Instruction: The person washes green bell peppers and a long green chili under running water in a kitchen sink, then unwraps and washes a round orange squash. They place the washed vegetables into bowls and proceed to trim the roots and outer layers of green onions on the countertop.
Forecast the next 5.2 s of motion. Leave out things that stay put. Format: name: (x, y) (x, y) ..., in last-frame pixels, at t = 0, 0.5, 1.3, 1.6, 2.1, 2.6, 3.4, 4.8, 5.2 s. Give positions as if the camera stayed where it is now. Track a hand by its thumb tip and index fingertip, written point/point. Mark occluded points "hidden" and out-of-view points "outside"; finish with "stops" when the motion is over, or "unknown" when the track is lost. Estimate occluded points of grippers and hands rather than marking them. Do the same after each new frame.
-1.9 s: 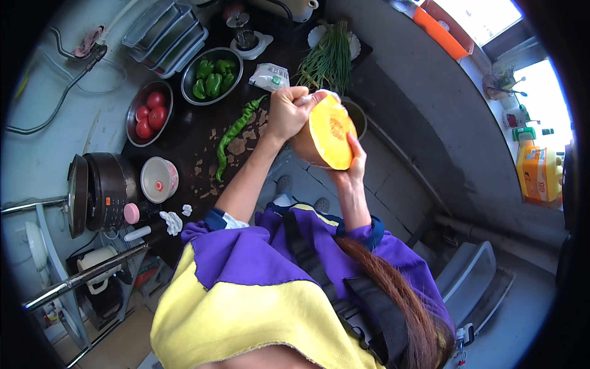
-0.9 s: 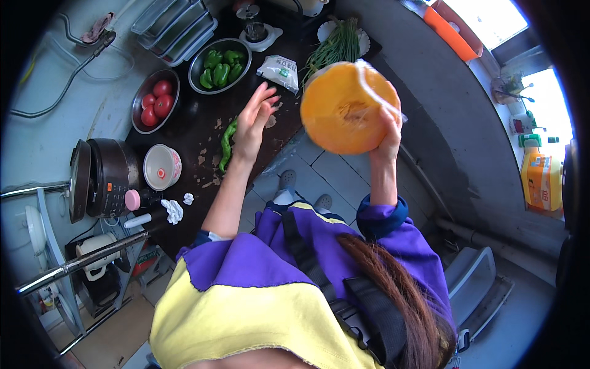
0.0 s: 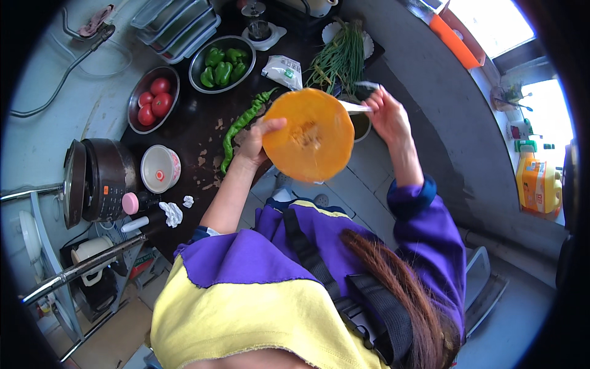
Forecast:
cut orange squash: (308, 136) (285, 97) (262, 123) (198, 180) (209, 207) (204, 203) (301, 190) (359, 300) (417, 283)
clear plastic wrap: (354, 107) (315, 129) (332, 194) (313, 188) hidden hidden hidden hidden hidden
long green chili: (239, 124) (239, 124) (239, 124) (239, 124) (239, 124) (239, 124) (340, 210) (350, 299) (399, 288)
small steel bowl: hidden hidden hidden hidden hidden hidden (357, 327) (341, 326) (355, 329)
left hand: (282, 121)/(295, 110) (263, 102)/(274, 95) (247, 141)/(245, 127) (185, 201)/(189, 181) (192, 218)/(200, 199) (181, 212)/(193, 188) (304, 185)/(321, 184) (382, 293)/(383, 285) (426, 274)/(430, 276)
right hand: (383, 85)/(380, 93) (333, 168)/(328, 162) (332, 189)/(327, 180) (317, 177)/(315, 180) (291, 141)/(289, 140) (319, 141)/(319, 138) (317, 237)/(326, 229) (335, 338)/(331, 337) (342, 343)/(339, 341)

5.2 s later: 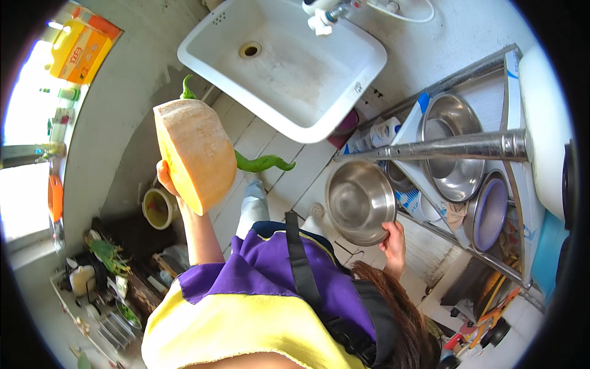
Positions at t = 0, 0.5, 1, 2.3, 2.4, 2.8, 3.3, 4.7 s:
cut orange squash: (195, 155) (158, 70) (195, 39) (292, 48) (291, 46) (282, 48) (285, 45) (291, 48)
long green chili: (242, 161) (187, 92) (217, 70) (247, 76) stops
small steel bowl: (360, 202) (297, 75) (301, 91) (295, 76) stops
chrome faucet handle: (350, 5) (350, 5) (350, 5) (355, 11) (358, 13) (366, 23) (386, 53) (386, 53)
left hand: (159, 161)/(179, 135) (135, 70)/(153, 58) (169, 38)/(185, 33) (280, 40)/(284, 47) (280, 38)/(284, 45) (270, 42)/(272, 49) (272, 36)/(280, 40) (299, 36)/(300, 26)
right hand: (385, 222)/(383, 224) (316, 93)/(317, 95) (328, 97)/(340, 103) (366, 10)/(371, 18) (368, 15)/(372, 20) (375, 23)/(375, 24) (321, 64)/(322, 67) (308, 46)/(303, 51)

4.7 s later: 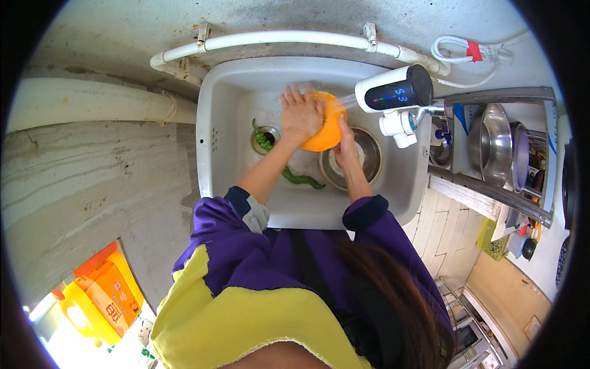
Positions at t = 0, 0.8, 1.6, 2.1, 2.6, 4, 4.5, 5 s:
cut orange squash: (320, 122) (319, 122) (299, 117) (307, 119) (320, 114) (326, 135) (309, 125) (306, 117)
left hand: (318, 102)/(306, 85) (316, 118)/(307, 97) (277, 115)/(287, 115) (307, 116)/(287, 104) (333, 151)/(337, 123) (338, 109)/(342, 110) (306, 115)/(295, 105) (295, 111)/(282, 109)
right hand: (342, 115)/(330, 116) (340, 112)/(331, 113) (301, 130)/(301, 109) (329, 100)/(325, 102) (351, 125)/(335, 114) (351, 129)/(339, 123) (317, 105)/(326, 101) (335, 104)/(331, 99)

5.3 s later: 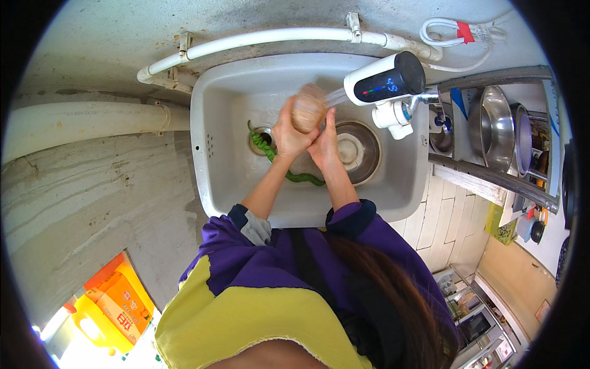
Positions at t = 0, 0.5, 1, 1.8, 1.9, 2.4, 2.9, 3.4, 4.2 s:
cut orange squash: (309, 109) (322, 110) (350, 134) (328, 111) (319, 113) (219, 130) (211, 143) (217, 140) (266, 159)
small steel bowl: (350, 152) (350, 152) (350, 152) (347, 154) (348, 153) (307, 125) (311, 130) (339, 161) (279, 164)
left hand: (315, 125)/(293, 100) (324, 138)/(332, 120) (326, 102)/(339, 107) (313, 109)/(317, 108) (310, 112)/(309, 110) (207, 131)/(210, 127) (200, 141)/(204, 137) (205, 138)/(207, 134) (262, 173)/(242, 143)
right hand: (327, 110)/(312, 112) (341, 125)/(334, 117) (368, 149)/(364, 132) (375, 133)/(385, 132) (373, 156)/(379, 155) (335, 125)/(336, 127) (345, 129)/(347, 131) (382, 173)/(377, 157) (315, 166)/(312, 170)

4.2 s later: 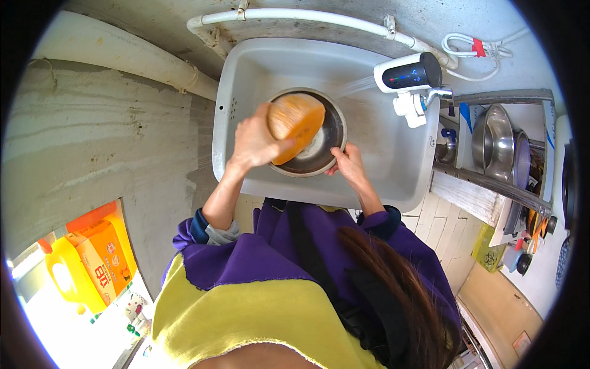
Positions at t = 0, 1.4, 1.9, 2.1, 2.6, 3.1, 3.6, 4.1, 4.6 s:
cut orange squash: (295, 126) (289, 132) (236, 268) (259, 334) (307, 360) (316, 366) outside hidden hidden
long green chili: hidden hidden (285, 116) (289, 107) (328, 122) (351, 121) (372, 120) (353, 90) (350, 108)
small steel bowl: (307, 133) (297, 147) (244, 285) (260, 328) (301, 363) outside hidden hidden hidden
left hand: (288, 139)/(273, 108) (281, 176)/(268, 150) (275, 265)/(250, 262) (283, 307)/(267, 309) (314, 345)/(310, 346) (312, 358)/(313, 356) (220, 349)/(211, 340) (341, 99)/(346, 101) (320, 64)/(332, 73)
right hand: (334, 148)/(330, 151) (349, 139)/(336, 143) (303, 138)/(300, 131) (305, 117)/(305, 115) (314, 137)/(311, 128) (338, 156)/(331, 146) (375, 109)/(368, 107) (359, 78)/(357, 93) (362, 116)/(353, 109)

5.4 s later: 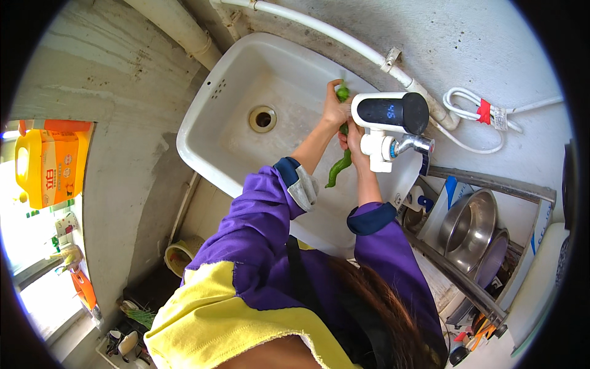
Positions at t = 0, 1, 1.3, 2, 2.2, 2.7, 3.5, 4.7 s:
long green chili: (344, 134) (317, 98) (303, 91) (331, 114) (345, 127) (327, 117) (277, 97) (286, 140)
chrome faucet handle: (428, 156) (428, 156) (428, 156) (428, 156) (428, 156) (428, 156) (426, 152) (422, 135)
left hand: (355, 91)/(348, 87) (299, 77)/(303, 80) (266, 69)/(275, 71) (298, 82)/(317, 89) (329, 89)/(343, 97) (287, 77)/(308, 82) (277, 84)/(275, 77) (284, 128)/(290, 126)
right hand: (346, 117)/(340, 126) (319, 91)/(317, 105) (315, 105)/(316, 113) (345, 124)/(337, 133) (357, 136)/(351, 142) (339, 136)/(339, 124) (451, 173)/(427, 166) (284, 163)/(298, 142)

